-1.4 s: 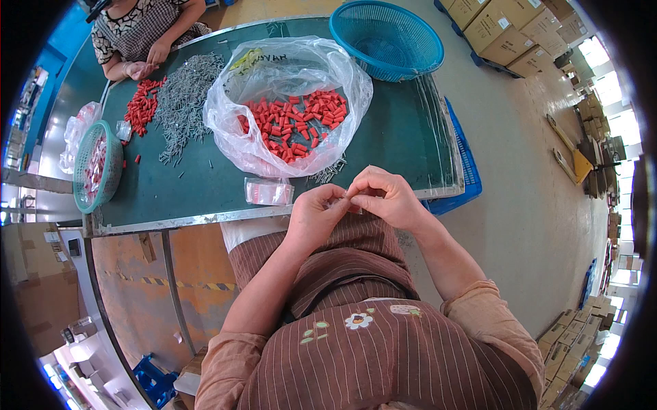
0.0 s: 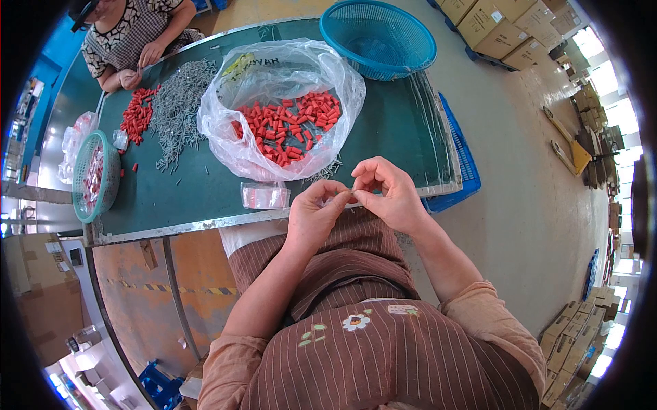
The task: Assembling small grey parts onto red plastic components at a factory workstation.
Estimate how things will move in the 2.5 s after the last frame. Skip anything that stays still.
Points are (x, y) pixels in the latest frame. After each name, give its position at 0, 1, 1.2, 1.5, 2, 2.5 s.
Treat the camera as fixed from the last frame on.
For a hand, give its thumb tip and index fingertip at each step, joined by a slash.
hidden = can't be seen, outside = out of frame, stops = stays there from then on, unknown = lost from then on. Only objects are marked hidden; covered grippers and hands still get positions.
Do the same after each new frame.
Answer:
left hand: (349, 194)/(347, 194) (341, 195)/(333, 172) (339, 196)/(334, 174) (339, 196)/(345, 194) (342, 201)/(337, 200) (340, 194)/(343, 194)
right hand: (361, 193)/(358, 175) (352, 209)/(354, 191) (346, 206)/(346, 195) (353, 195)/(352, 192) (354, 185)/(354, 189) (358, 178)/(354, 175)

